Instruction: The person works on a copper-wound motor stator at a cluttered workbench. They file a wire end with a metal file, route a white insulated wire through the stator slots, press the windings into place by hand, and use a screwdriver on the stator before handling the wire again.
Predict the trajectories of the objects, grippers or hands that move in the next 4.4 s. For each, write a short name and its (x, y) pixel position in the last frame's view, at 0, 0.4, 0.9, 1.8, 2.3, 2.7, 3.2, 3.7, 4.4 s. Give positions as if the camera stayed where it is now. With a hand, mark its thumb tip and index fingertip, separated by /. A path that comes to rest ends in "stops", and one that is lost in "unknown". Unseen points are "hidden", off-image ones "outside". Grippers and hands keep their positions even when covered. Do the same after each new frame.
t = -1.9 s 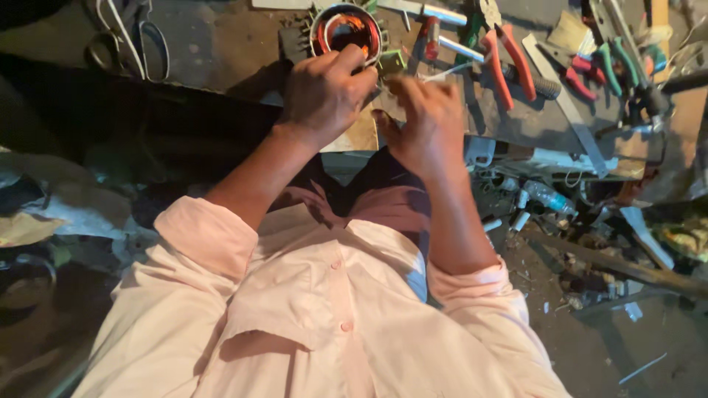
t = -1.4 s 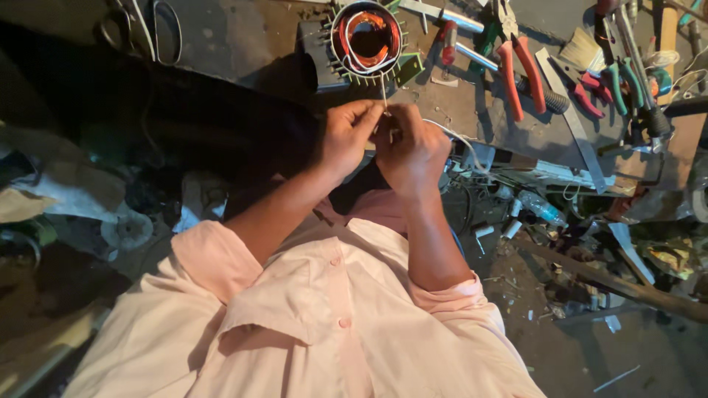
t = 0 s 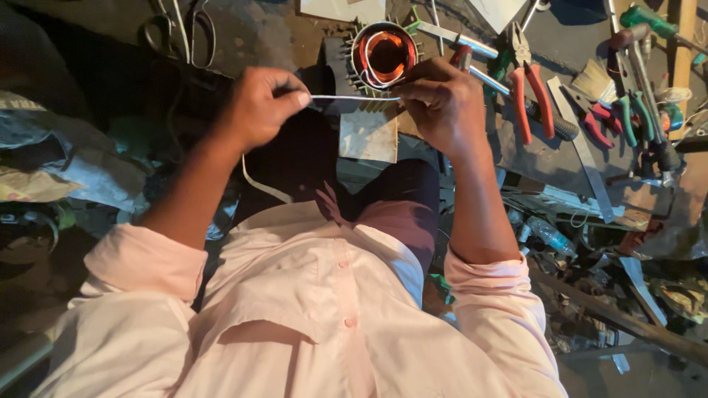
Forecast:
short white insulated wire: (312, 97) (293, 92) (269, 98) (57, 45) (123, 126) (188, 155) (180, 154) (201, 161) (220, 165)
large black-handled scissors: (179, 24) (179, 24) (179, 24) (179, 24) (179, 24) (179, 24) (169, 16) (161, 20) (155, 29)
left hand: (307, 100)/(304, 99) (287, 90)/(288, 97) (285, 85)/(289, 96) (28, 3)/(31, 11) (73, 167)/(77, 178) (133, 189)/(138, 195) (128, 191)/(133, 196) (149, 194)/(153, 200) (169, 193)/(174, 199)
right hand: (406, 95)/(399, 91) (408, 94)/(400, 88) (407, 88)/(403, 84) (365, 162)/(365, 142) (206, 36)/(216, 15) unknown

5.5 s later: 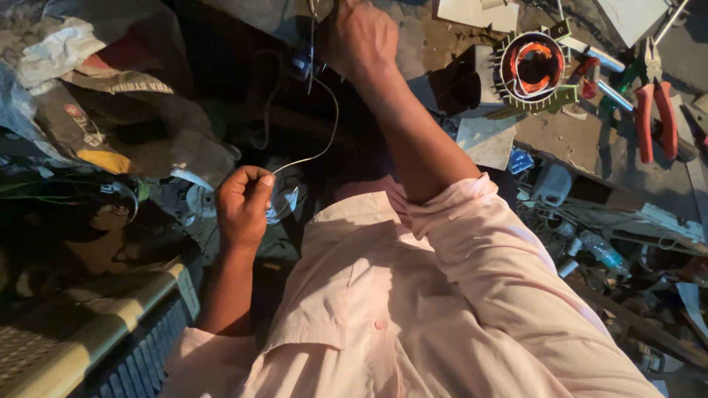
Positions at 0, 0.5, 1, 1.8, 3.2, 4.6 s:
short white insulated wire: (315, 156) (322, 155) (324, 153) outside (311, 38) (498, 177)
large black-handled scissors: (323, 28) (342, 18) (380, 38) (420, 182) (382, 49) (382, 49)
long white insulation sleeve: (312, 44) (312, 44) (312, 44) (312, 44) (313, 57) (334, 44)
left hand: (270, 178)/(271, 184) (275, 176)/(276, 182) (275, 172)/(277, 179) outside/(229, 21) outside (420, 87)/(435, 74)
right hand: (320, 31)/(346, 7) (327, 32)/outside (417, 9)/(376, 65) (451, 214)/(422, 208) (374, 72)/(373, 81) (486, 219)/(498, 211)

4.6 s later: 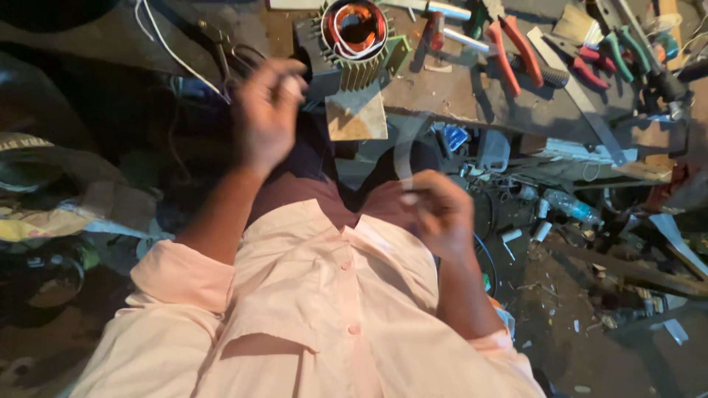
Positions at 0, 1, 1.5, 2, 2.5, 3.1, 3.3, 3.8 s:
short white insulated wire: (403, 149) (423, 9) (475, 49) (600, 179) (594, 196) (532, 244) (533, 244) (510, 231)
left hand: (295, 81)/(304, 65) (337, 132)/(328, 122) (386, 110)/(398, 80) (413, 131)/(423, 116) (433, 177)/(446, 162) (437, 178)/(448, 162) (436, 178)/(449, 162) (429, 183)/(448, 162)
right hand: (405, 194)/(412, 183) (367, 75)/(370, 53) (413, 103)/(418, 99) (521, 174)/(526, 169) (498, 202)/(535, 196) (466, 205)/(486, 203) (465, 205)/(485, 203) (447, 187)/(460, 186)

